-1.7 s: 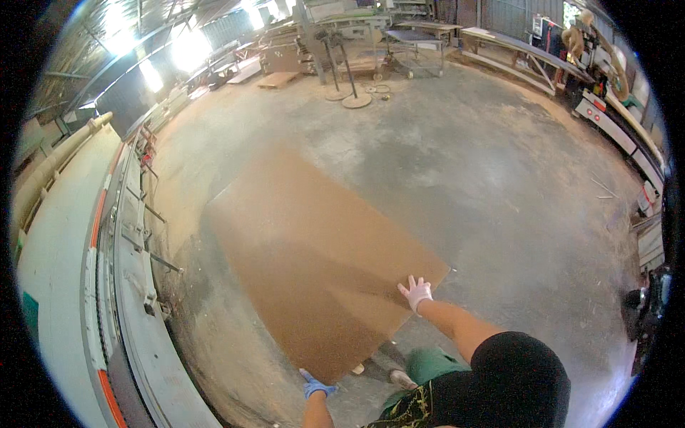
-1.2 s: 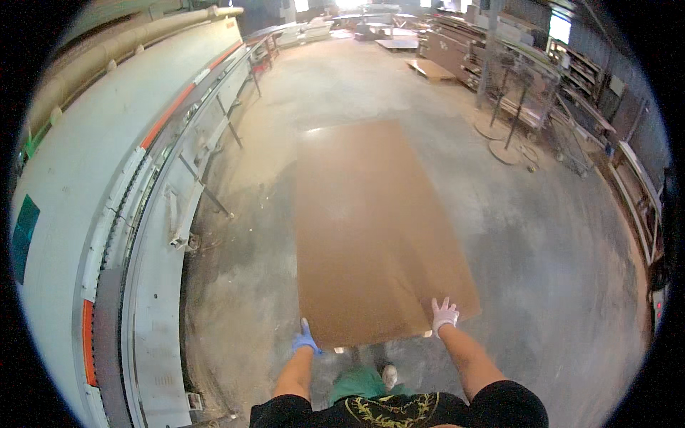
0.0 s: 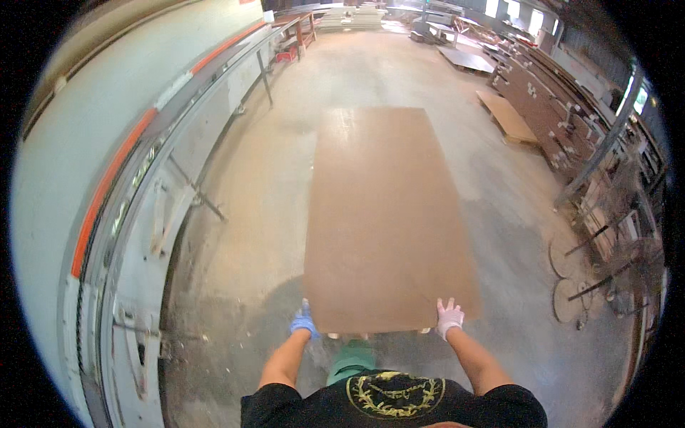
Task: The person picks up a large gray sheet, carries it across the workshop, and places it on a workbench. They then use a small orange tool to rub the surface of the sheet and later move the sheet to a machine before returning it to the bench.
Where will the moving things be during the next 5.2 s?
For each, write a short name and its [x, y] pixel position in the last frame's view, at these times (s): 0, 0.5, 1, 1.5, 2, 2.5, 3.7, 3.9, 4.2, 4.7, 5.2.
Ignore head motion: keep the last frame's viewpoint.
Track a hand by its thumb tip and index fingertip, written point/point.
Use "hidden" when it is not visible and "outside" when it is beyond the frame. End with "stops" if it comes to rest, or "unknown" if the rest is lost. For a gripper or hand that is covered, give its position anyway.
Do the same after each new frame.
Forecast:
wheeled cart with brown board top: [385, 212] [388, 113] [382, 62] [377, 48] [371, 27] [371, 30] [372, 19] [372, 17] [372, 17] [369, 13] [360, 11]
left hand: [321, 332]/[301, 305] [340, 202]/[328, 183] [365, 121]/[355, 115] [362, 86]/[354, 83] unknown
right hand: [432, 330]/[441, 299] [427, 196]/[429, 176] [411, 118]/[414, 110] [399, 85]/[401, 79] [390, 65]/[393, 62] [384, 53]/[387, 51] [382, 36]/[384, 35] [382, 34]/[385, 33] [382, 34]/[385, 33] [382, 33]/[386, 32] [373, 32]/[376, 31]

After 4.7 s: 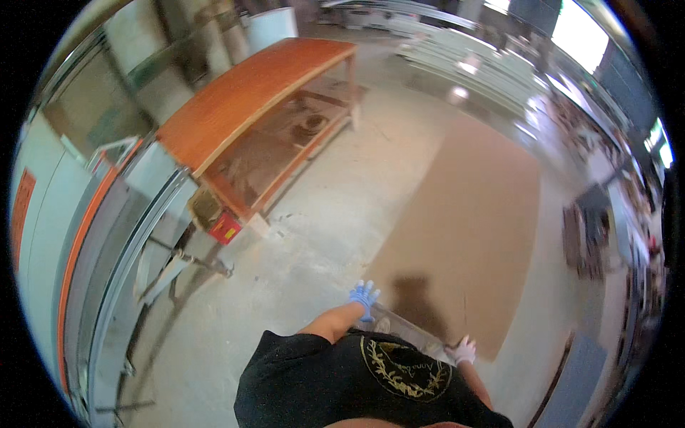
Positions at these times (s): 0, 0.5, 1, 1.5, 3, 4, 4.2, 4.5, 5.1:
wheeled cart with brown board top: [466, 235] [437, 184] [384, 193] stops
large gray sheet: [104, 267] [104, 267] [104, 267] [104, 267] [194, 115] [199, 108] [201, 107] [204, 107] [219, 100]
left hand: [374, 319]/[377, 290] [351, 277]/[344, 261] [283, 215]/[279, 216] [267, 132]/[264, 135] [198, 123]/[201, 127] [198, 127]/[200, 131] [197, 126]/[199, 128] [198, 128]/[201, 130] [207, 125]/[213, 127]
right hand: [444, 348]/[469, 334] [438, 264]/[452, 260] [435, 240]/[449, 240] [424, 146]/[433, 145] [270, 78]/[271, 83] [262, 70]/[257, 76] [264, 70]/[259, 75] [273, 67]/[270, 73] [301, 61]/[299, 66]

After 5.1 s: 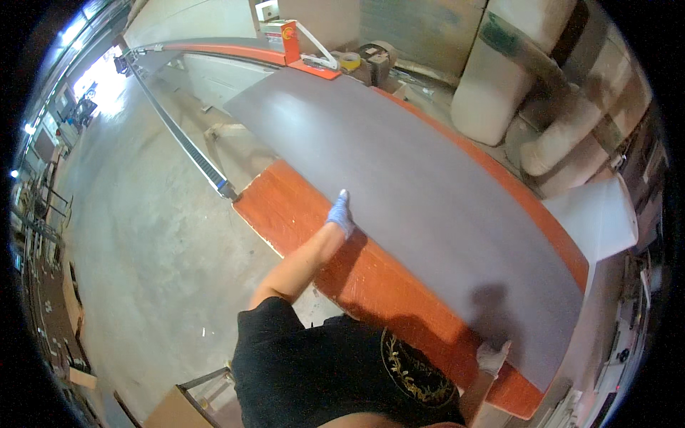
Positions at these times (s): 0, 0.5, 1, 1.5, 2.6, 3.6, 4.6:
large gray sheet: [412, 193] [427, 264] [458, 345] [487, 340] hidden hidden hidden
left hand: [345, 189]/[359, 195] [349, 253]/[359, 264] [439, 358]/[440, 342] [492, 270]/[490, 249] [593, 397]/[596, 380] unknown
right hand: [510, 341]/[503, 334] [483, 413]/[480, 405] outside/[481, 419] unknown

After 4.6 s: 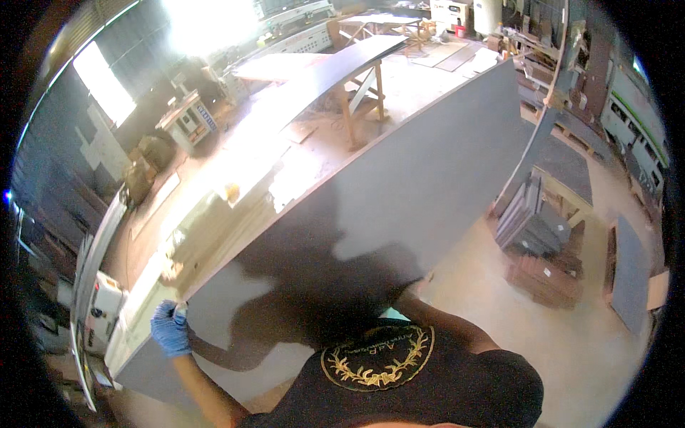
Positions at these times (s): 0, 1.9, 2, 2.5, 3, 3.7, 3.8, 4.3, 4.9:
large gray sheet: [332, 246] [346, 65] [348, 62] [354, 54] [304, 97] stops
left hand: [184, 303]/[177, 310] [355, 78]/[347, 76] [357, 76]/[348, 74] [361, 69]/[353, 70] [424, 50]/[421, 48] [460, 66]/[458, 68] [458, 65]/[456, 67] [488, 39]/[487, 38] [510, 35]/[508, 35]
right hand: [402, 269]/[384, 275] [385, 83]/[383, 84] [391, 82]/[389, 84] [449, 81]/[446, 81] [478, 76]/[477, 78] [508, 62]/[508, 64] [508, 58]/[508, 60] [519, 46]/[521, 48] [525, 45]/[526, 46]

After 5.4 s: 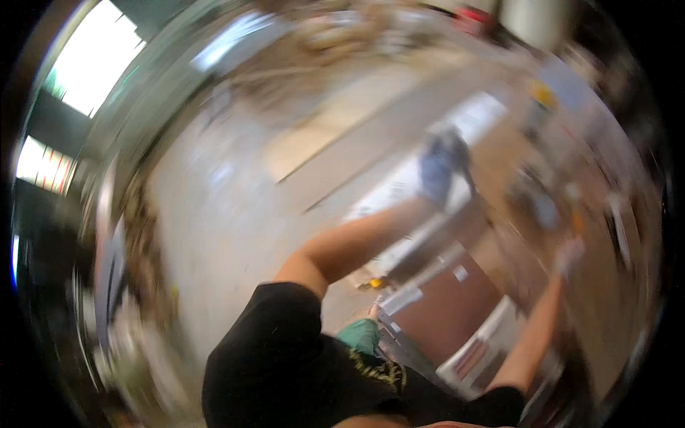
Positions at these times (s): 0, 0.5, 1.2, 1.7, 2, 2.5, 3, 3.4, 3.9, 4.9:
small orange scraper: [577, 225] [215, 329] [134, 401] [133, 409] [130, 417] [119, 407] [119, 419] [116, 416] [112, 405] [109, 402]
small dark metal tool: [449, 144] [212, 351] [147, 412] [156, 422] [144, 420] [133, 411] [128, 421] [124, 418] hidden hidden
left hand: [445, 137]/[455, 135] [206, 351]/[213, 345] [146, 413]/[147, 408] outside [144, 423]/[145, 421] [133, 411]/[133, 409] [128, 421]/[128, 420] [123, 417]/[124, 417] [119, 407]/[120, 408] [119, 405]/[119, 403]
right hand: [568, 235]/[567, 238] [235, 327]/[235, 325] [140, 394]/[145, 397] [137, 404]/[142, 405] [137, 414]/[140, 415] [125, 405]/[127, 406] [124, 417]/[125, 417] [120, 414]/[121, 414] [117, 405]/[118, 405] [116, 403]/[117, 405]

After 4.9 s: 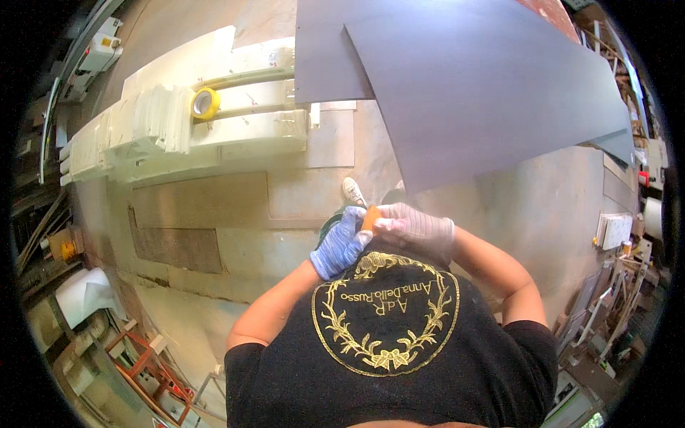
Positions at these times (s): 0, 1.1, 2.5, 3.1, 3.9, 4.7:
large gray sheet: [492, 86] [502, 142] [492, 171] [491, 169] [495, 165] [496, 162]
small orange scraper: [371, 218] [525, 208] [432, 165] [424, 157] [432, 157] [421, 172]
left hand: [368, 234]/[364, 217] [461, 221]/[439, 225] [459, 138]/[449, 140] stops
right hand: [376, 224]/[380, 233] [526, 207]/[523, 205] [423, 165]/[439, 164] [414, 163]/[430, 159] [421, 163]/[438, 160] [415, 174]/[426, 176]

